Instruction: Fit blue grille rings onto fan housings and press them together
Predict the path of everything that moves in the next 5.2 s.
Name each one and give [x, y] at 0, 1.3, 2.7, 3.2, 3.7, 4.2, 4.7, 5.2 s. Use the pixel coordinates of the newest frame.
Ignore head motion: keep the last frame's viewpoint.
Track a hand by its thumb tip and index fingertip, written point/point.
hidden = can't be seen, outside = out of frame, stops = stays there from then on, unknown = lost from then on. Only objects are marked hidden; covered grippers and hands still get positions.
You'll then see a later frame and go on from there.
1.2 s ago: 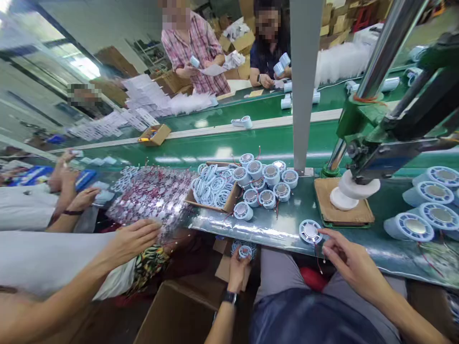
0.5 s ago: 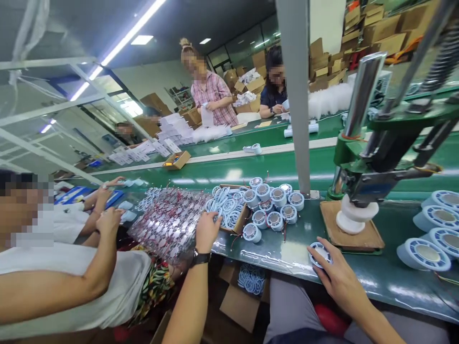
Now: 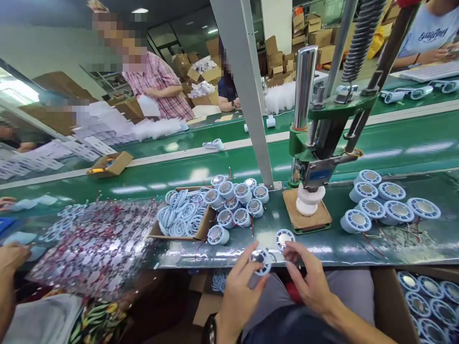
blue grille ring: [260, 261] [284, 281] [288, 294] [290, 298] [290, 292] [293, 286] [293, 289] [280, 242]
left hand: [258, 266]/[260, 266] [296, 311]/[279, 261] [304, 326]/[281, 271] [289, 297]/[285, 284] [269, 264]/[266, 266] [305, 310]/[286, 260] [305, 310]/[289, 266] [283, 252]/[275, 233]
right hand: [288, 260]/[282, 243] [301, 277]/[279, 259] [301, 289]/[280, 268] [297, 298]/[282, 276] [294, 290]/[282, 271] [308, 279]/[287, 264] [310, 281]/[288, 263] [289, 250]/[286, 223]

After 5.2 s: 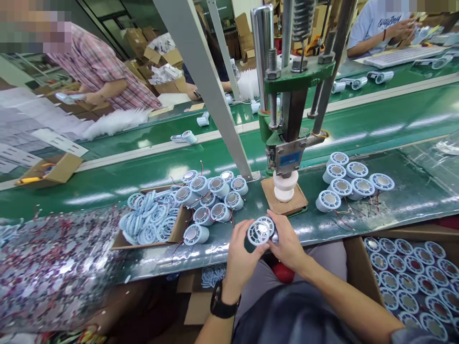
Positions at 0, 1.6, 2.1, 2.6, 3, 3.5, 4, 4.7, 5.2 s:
blue fan housing with wires: [266, 229] [286, 185] [284, 191] [284, 191] [286, 189] [314, 213] [327, 198] [337, 182] [337, 182]
blue grille ring: [260, 231] hidden hidden hidden hidden [316, 213] [327, 196] [340, 179] [340, 179]
press lever with red knob: [336, 57] [347, 27] [346, 23] [345, 16] stops
blue fan housing with wires: [219, 212] [219, 212] [217, 210] [238, 236] [263, 216] [263, 216] [263, 216] [263, 216] [262, 230]
blue grille ring: hidden hidden hidden hidden hidden [132, 202] [218, 241] [244, 238] [234, 242]
left hand: [263, 240]/[255, 223] [294, 191]/[288, 176] [219, 221]/[223, 209] [234, 244]/[238, 231] [186, 219]/[190, 210] [136, 196]/[126, 192] [206, 236]/[212, 233] [246, 243]/[236, 228] [237, 245]/[225, 233]
right hand: [269, 237]/[265, 212] outside unknown

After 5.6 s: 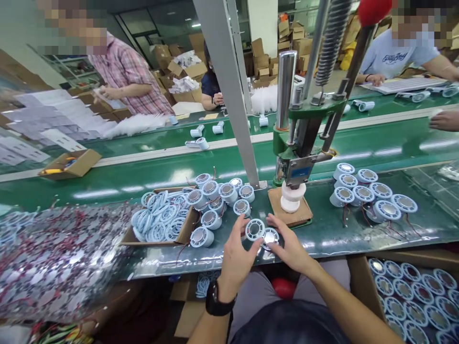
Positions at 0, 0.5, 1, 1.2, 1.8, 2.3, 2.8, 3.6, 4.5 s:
blue fan housing with wires: [270, 238] [271, 248] [270, 247] [269, 247] [278, 272] [277, 268] [277, 267] [270, 250] [282, 275]
blue grille ring: [255, 229] [270, 245] [269, 245] [268, 245] [279, 271] [277, 267] [277, 266] [268, 249] [279, 276]
left hand: [256, 238]/[244, 215] [267, 253]/[264, 231] [265, 253]/[263, 228] [266, 255]/[256, 227] [289, 290]/[250, 253] [287, 283]/[245, 243] [281, 280]/[244, 243] [278, 255]/[267, 230] [286, 292]/[266, 249]
right hand: [272, 242]/[268, 217] [270, 249]/[275, 224] [268, 249]/[272, 226] [266, 248]/[270, 224] [271, 279]/[280, 243] [264, 280]/[275, 238] [268, 273]/[291, 229] [275, 250]/[284, 217] [303, 296]/[289, 256]

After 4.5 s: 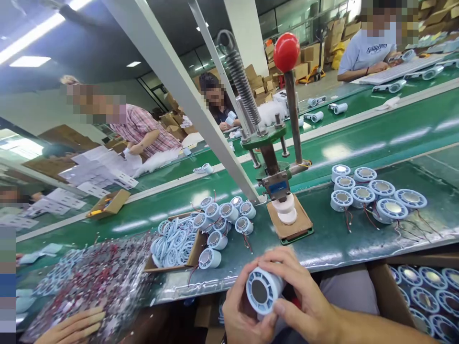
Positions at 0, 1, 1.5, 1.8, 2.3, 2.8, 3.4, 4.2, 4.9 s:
blue fan housing with wires: [264, 289] [266, 256] [269, 251] [269, 251] [271, 253] [267, 254] [270, 256] [270, 260] [268, 283]
blue grille ring: [260, 290] [265, 254] [287, 332] [219, 305] hidden hidden hidden hidden hidden
blue grille ring: hidden hidden hidden hidden hidden hidden [263, 255] [268, 258] [268, 282]
left hand: [275, 307]/[254, 265] [271, 261]/[264, 243] outside/[284, 305] [225, 291]/[219, 288] [174, 299]/[171, 299] [179, 233]/[174, 230] [263, 269]/[263, 244] [271, 268]/[260, 244] [280, 302]/[255, 263]
right hand: [275, 308]/[259, 269] [276, 269]/[263, 240] [268, 259]/[267, 239] [265, 257]/[269, 237] [268, 259]/[272, 234] [265, 263]/[270, 236] [276, 263]/[267, 240] [272, 265]/[275, 237] [271, 290]/[285, 257]

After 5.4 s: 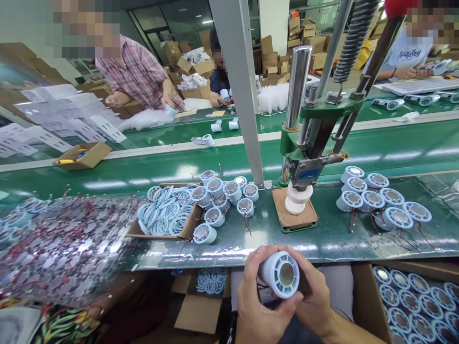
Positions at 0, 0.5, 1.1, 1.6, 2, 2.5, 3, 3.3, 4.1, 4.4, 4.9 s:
blue fan housing with wires: [280, 273] [265, 254] [270, 241] [274, 242] [276, 246] [277, 245] [276, 244] [276, 245] [286, 247] [287, 248] [272, 239]
blue grille ring: [285, 274] [264, 252] [192, 283] hidden hidden hidden hidden hidden hidden hidden hidden
blue grille ring: hidden hidden hidden hidden [211, 229] [249, 230] [263, 233] [253, 215] [263, 221] [266, 226] [268, 253]
blue grille ring: hidden hidden hidden hidden [208, 235] [248, 235] [246, 238] [257, 243] hidden hidden hidden
left hand: [294, 290]/[264, 250] [274, 268]/[261, 242] [194, 270]/[186, 268] [155, 212]/[147, 208] [210, 236]/[210, 235] [249, 238]/[250, 239] [245, 244]/[246, 245] [255, 239]/[260, 231] [268, 227]/[265, 220] [267, 231]/[268, 217] [268, 263]/[250, 236]
right hand: [276, 284]/[285, 251] [275, 256]/[270, 230] [270, 246]/[271, 226] [275, 247]/[274, 227] [278, 252]/[275, 229] [278, 252]/[275, 230] [277, 252]/[275, 228] [277, 252]/[274, 229] [289, 258]/[285, 233] [290, 259]/[287, 234] [285, 253]/[282, 228]

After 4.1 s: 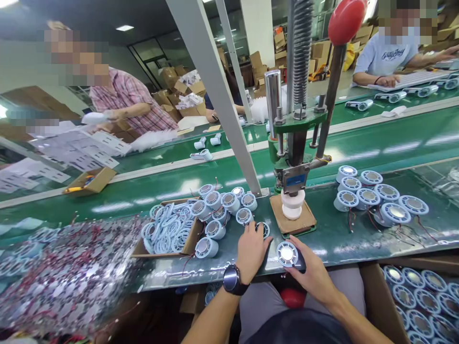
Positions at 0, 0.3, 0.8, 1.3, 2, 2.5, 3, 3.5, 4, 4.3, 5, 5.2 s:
blue fan housing with wires: [288, 254] [289, 255] [271, 247] stops
blue grille ring: [263, 229] [265, 234] [262, 262] [268, 282] [268, 282] [137, 296] hidden hidden hidden hidden hidden hidden
blue grille ring: hidden hidden hidden [246, 248] [246, 248] [246, 248] [246, 248] [245, 253] [263, 287] [265, 286] stops
left hand: [268, 235]/[264, 228] [268, 239]/[267, 225] [266, 271]/[242, 246] [277, 311]/[232, 258] [281, 318]/[232, 255] [124, 325]/[104, 301] [205, 293]/[195, 289] [251, 253]/[245, 239] [267, 322]/[238, 269] [269, 321]/[236, 267] [269, 327]/[234, 266] [270, 324]/[233, 272]
right hand: [291, 265]/[285, 239] [293, 266]/[287, 240] [283, 260]/[279, 235] [280, 283]/[264, 264] [283, 275]/[265, 260] [299, 246]/[292, 236] [294, 251]/[285, 248] [283, 257]/[279, 239] [274, 294]/[263, 269] [277, 292]/[268, 270] stops

